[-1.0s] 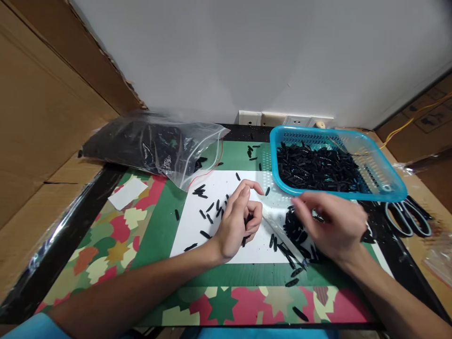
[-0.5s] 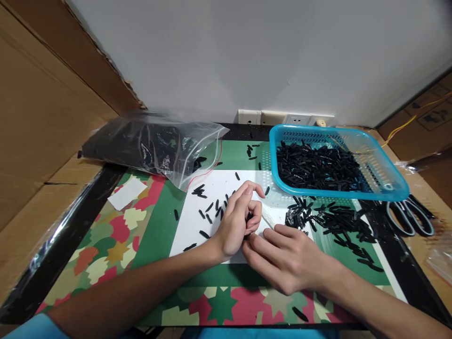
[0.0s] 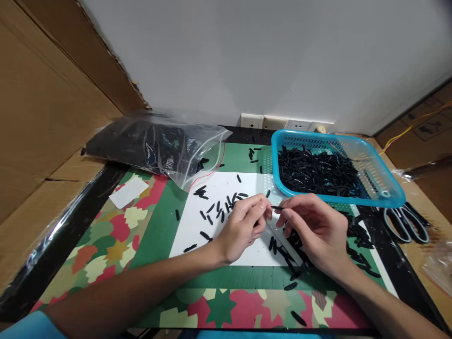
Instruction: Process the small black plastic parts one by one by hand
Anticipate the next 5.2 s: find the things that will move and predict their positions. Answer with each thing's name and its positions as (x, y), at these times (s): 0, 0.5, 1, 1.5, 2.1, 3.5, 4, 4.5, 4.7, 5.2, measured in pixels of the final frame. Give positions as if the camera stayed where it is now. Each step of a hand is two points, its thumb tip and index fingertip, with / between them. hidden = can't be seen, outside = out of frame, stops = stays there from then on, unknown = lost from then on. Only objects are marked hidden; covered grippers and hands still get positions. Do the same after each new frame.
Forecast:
small black plastic part: (276, 207) (274, 207) (276, 209) (277, 208) (276, 206) (279, 208) (281, 211) (280, 216) stops
left hand: (270, 199)/(270, 218) (274, 204)/(265, 220) (277, 209)/(269, 222) (276, 209)/(270, 221) (273, 203)/(269, 217) (275, 215)/(274, 228) (271, 220)/(283, 220) (279, 222)/(279, 229) (280, 221)/(279, 230) (275, 220)/(275, 227)
right hand: (284, 214)/(283, 214) (280, 208)/(280, 208) (279, 215)/(278, 212) (284, 212)/(279, 209) (281, 213)/(279, 210) (285, 211)/(285, 207) (289, 213)/(288, 217) (292, 212)/(290, 222) stops

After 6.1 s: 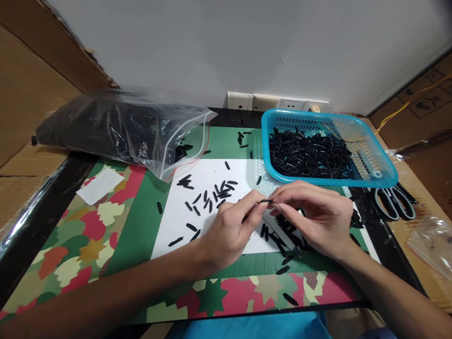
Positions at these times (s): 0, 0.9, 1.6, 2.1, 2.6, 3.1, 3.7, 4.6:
small black plastic part: (266, 201) (273, 211) (265, 200) (267, 200) (269, 206) (270, 209) (271, 210) (274, 218)
left hand: (263, 208)/(265, 215) (267, 220)/(271, 222) (260, 207)/(267, 211) (263, 208)/(267, 213) (263, 217)/(270, 215) (263, 219)/(267, 223) (266, 219)/(268, 225) (265, 226)/(275, 232)
right hand: (277, 206)/(273, 209) (278, 208)/(280, 215) (286, 194)/(288, 198) (278, 202)/(276, 204) (282, 204)/(278, 205) (277, 210)/(275, 212) (277, 213)/(274, 212) (276, 214)/(279, 219)

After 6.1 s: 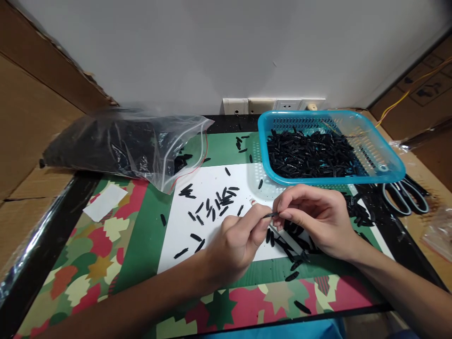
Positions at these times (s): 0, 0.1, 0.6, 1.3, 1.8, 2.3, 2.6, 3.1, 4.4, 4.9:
left hand: (261, 224)/(272, 223) (262, 224)/(273, 222) (261, 212)/(258, 229) (266, 212)/(263, 236) (240, 193)/(264, 209) (261, 214)/(277, 210) (267, 208)/(278, 208) (266, 197)/(261, 211) (265, 204)/(258, 223) (263, 203)/(254, 223)
right hand: (278, 212)/(281, 215) (281, 209)/(280, 213) (276, 215)/(276, 213) (281, 206)/(280, 211) (309, 175)/(313, 159) (259, 234)/(252, 237) (258, 225)/(251, 230) (277, 199)/(272, 205) (280, 206)/(276, 214) (280, 209)/(274, 210)

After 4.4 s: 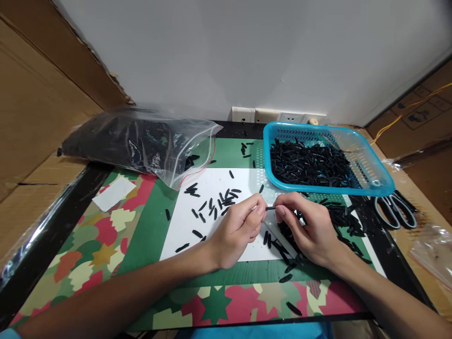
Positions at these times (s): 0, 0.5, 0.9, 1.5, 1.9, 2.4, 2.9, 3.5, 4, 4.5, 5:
small black plastic part: (270, 208) (270, 206) (270, 207) (270, 208) (273, 206) (272, 209) (273, 213) (260, 202) (199, 183) stops
left hand: (266, 205)/(258, 222) (265, 203)/(255, 222) (265, 205)/(256, 223) (264, 206)/(256, 224) (266, 207)/(260, 224) (268, 210)/(259, 228) (269, 214)/(260, 232) (251, 198)/(243, 218) (255, 198)/(258, 218) (270, 213)/(275, 212) (261, 200)/(270, 212)
right hand: (280, 208)/(276, 215) (279, 211)/(274, 211) (280, 210)/(274, 212) (280, 211)/(274, 212) (286, 213)/(279, 217) (286, 212)/(275, 216) (283, 214)/(276, 218) (284, 208)/(281, 213) (271, 225)/(264, 226) (263, 232)/(258, 241) (272, 225)/(270, 230)

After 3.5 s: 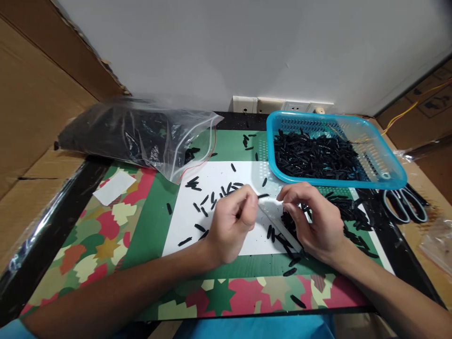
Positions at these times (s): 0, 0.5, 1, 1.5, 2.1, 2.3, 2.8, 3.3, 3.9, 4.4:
small black plastic part: (263, 196) (199, 177) stops
small black plastic part: hidden hidden hidden (267, 222) (248, 249) hidden hidden hidden hidden (274, 208)
left hand: (254, 192)/(245, 213) (258, 192)/(261, 213) (274, 208)/(278, 206) (264, 194)/(274, 206) (272, 199)/(254, 219) (276, 219)/(260, 226) (256, 245)/(245, 248) (275, 195)/(263, 231) (289, 222)/(271, 244) (272, 202)/(262, 223)
right hand: (288, 203)/(285, 208) (275, 220)/(267, 221) (266, 226)/(260, 236) (276, 220)/(274, 225) (280, 206)/(276, 203) (273, 213)/(267, 220) (265, 220)/(262, 226) (285, 227)/(270, 224) (277, 245)/(271, 203) (283, 210)/(276, 209)

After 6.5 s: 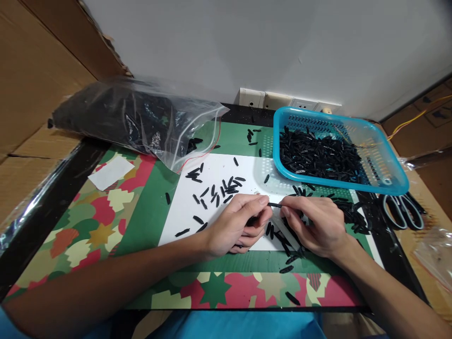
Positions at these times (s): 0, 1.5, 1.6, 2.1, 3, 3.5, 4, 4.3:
small black plastic part: (275, 204) (265, 214) (272, 206) (274, 200) hidden hidden hidden hidden
handful of black plastic parts: (252, 221) (248, 226) (248, 222) (251, 221) (246, 225) (251, 231) hidden hidden
left hand: (270, 195)/(259, 224) (268, 193)/(267, 210) (268, 194)/(262, 215) (269, 199)/(257, 216) (261, 188)/(272, 206) (264, 192)/(273, 206) (267, 196)/(266, 208) (274, 203)/(262, 221)
right hand: (288, 207)/(280, 212) (276, 211)/(273, 216) (282, 204)/(280, 209) (282, 203)/(277, 202) (296, 192)/(290, 186) (262, 227)/(256, 231) (280, 203)/(279, 209) (280, 206)/(280, 212)

